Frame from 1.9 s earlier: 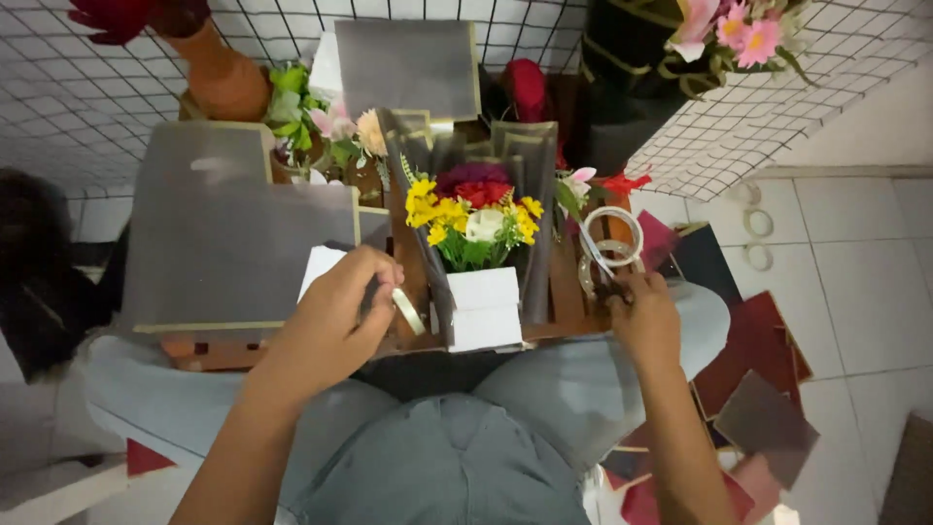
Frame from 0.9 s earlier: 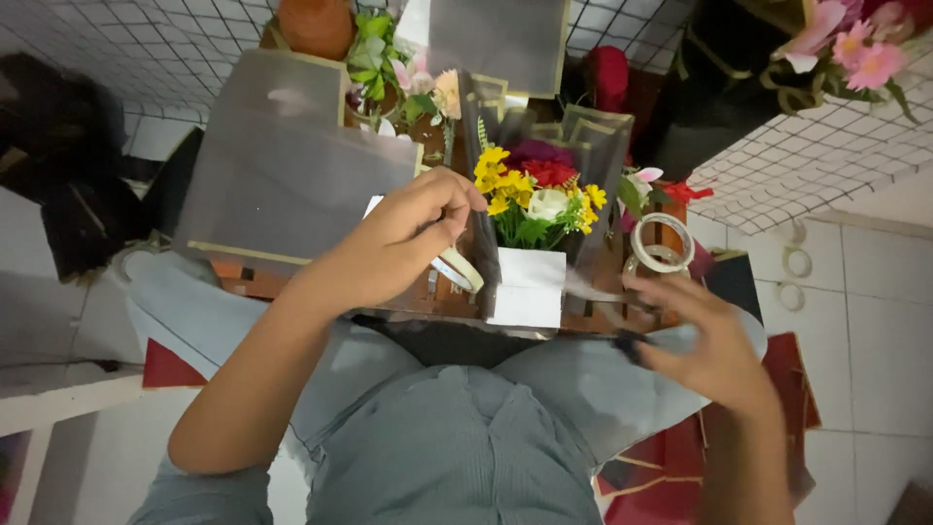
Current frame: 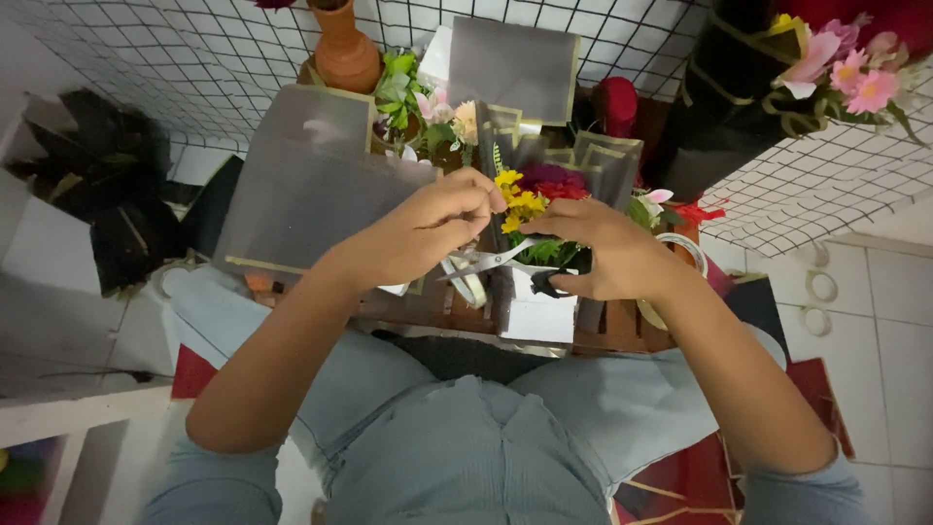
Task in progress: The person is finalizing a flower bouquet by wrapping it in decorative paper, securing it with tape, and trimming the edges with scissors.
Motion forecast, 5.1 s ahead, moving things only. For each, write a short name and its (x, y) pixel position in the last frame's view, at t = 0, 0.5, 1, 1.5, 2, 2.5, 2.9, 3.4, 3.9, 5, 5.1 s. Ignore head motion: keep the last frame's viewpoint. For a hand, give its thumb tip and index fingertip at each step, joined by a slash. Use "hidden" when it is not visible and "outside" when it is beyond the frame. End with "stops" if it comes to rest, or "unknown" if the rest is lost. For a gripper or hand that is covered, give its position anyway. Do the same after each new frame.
black-handled scissors: (504, 260) (506, 260) (497, 246) (420, 209) (410, 222) (401, 234) stops
clear tape roll: (465, 281) (459, 271) (441, 275) (431, 277) stops
left hand: (473, 222)/(456, 239) (467, 216)/(456, 235) (445, 191)/(440, 213) (392, 172)/(378, 192) (424, 183)/(422, 201) (567, 279)/(561, 286) (579, 287)/(578, 290) (549, 272)/(549, 278) (541, 272)/(542, 280) (536, 271)/(540, 278) (533, 273)/(537, 279)
right hand: (550, 278)/(521, 227) (551, 276)/(526, 239) (528, 265)/(511, 235) (424, 228)/(434, 222) (549, 243)/(518, 223) (606, 299)/(604, 304) (609, 296)/(607, 299) (600, 291)/(598, 293) (590, 288)/(586, 290) (565, 285)/(575, 286) (565, 286)/(571, 289)

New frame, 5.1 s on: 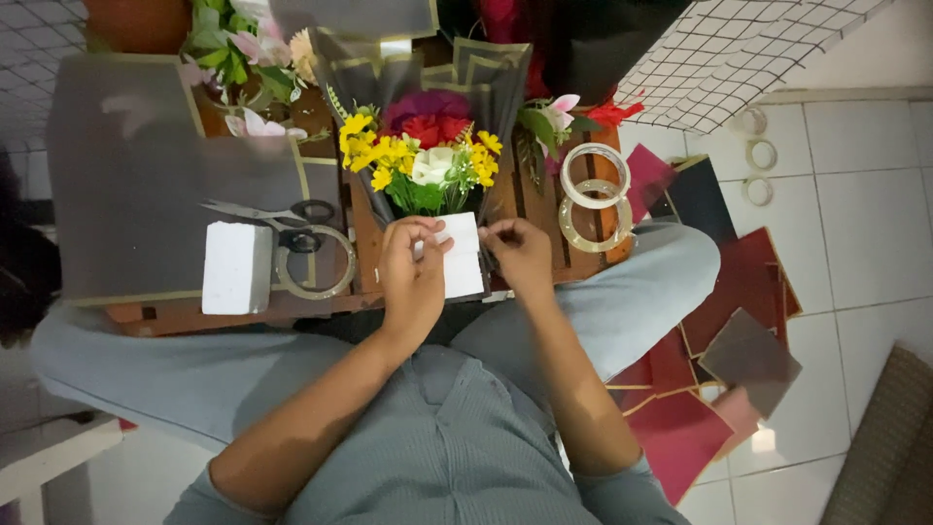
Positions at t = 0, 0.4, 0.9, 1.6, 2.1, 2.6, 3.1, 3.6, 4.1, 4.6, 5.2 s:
flower bouquet in gray wrapping with white foam base: (426, 163) (420, 161) (420, 166) (418, 173) (441, 148) (404, 140) (390, 134) (402, 128) (416, 124) (383, 143) (383, 143)
left hand: (429, 235)/(435, 241) (434, 239)/(438, 246) (386, 256)/(358, 222) (412, 289)/(377, 249) (408, 275)/(369, 194) (378, 208)/(359, 180) (335, 182)/(305, 128) (158, 5)/outside outside (344, 121)/(275, 24) (366, 160)/(340, 69)
right hand: (484, 232)/(493, 234) (459, 231)/(472, 240) (458, 230)/(477, 238) (438, 247)/(473, 244) (449, 272)/(459, 220) (434, 248)/(442, 180) (429, 245)/(444, 177) (430, 249)/(458, 179) (440, 240)/(461, 183) (431, 157)/(475, 83) (374, 175)/(399, 83)

